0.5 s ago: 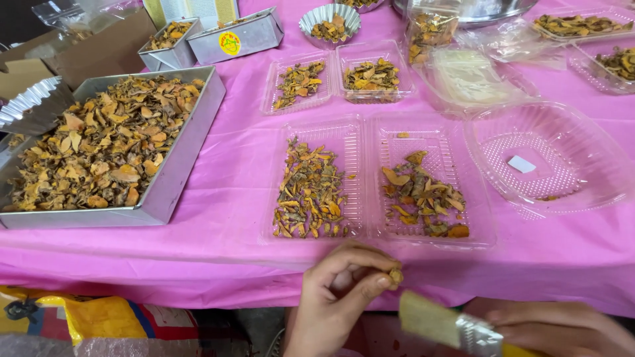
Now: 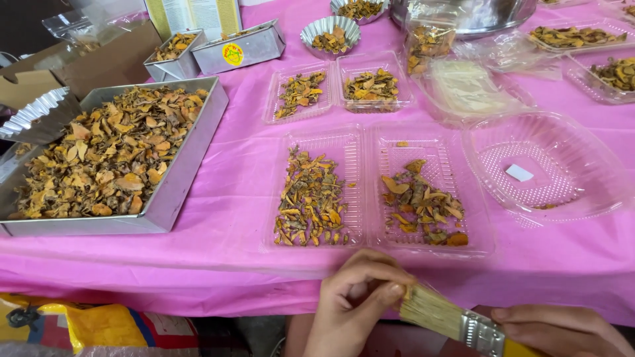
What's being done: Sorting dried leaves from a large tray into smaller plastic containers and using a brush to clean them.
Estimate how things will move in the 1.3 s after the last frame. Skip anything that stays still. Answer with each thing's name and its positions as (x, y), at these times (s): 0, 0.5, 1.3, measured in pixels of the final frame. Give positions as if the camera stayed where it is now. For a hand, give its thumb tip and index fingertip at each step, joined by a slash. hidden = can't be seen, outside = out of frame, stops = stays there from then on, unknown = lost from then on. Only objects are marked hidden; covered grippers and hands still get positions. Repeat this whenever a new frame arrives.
left hand: (400, 286)/(408, 280) (403, 288)/(408, 271) (415, 279)/(423, 264)
right hand: (542, 341)/(500, 313) outside/(498, 327) (577, 352)/(508, 330)

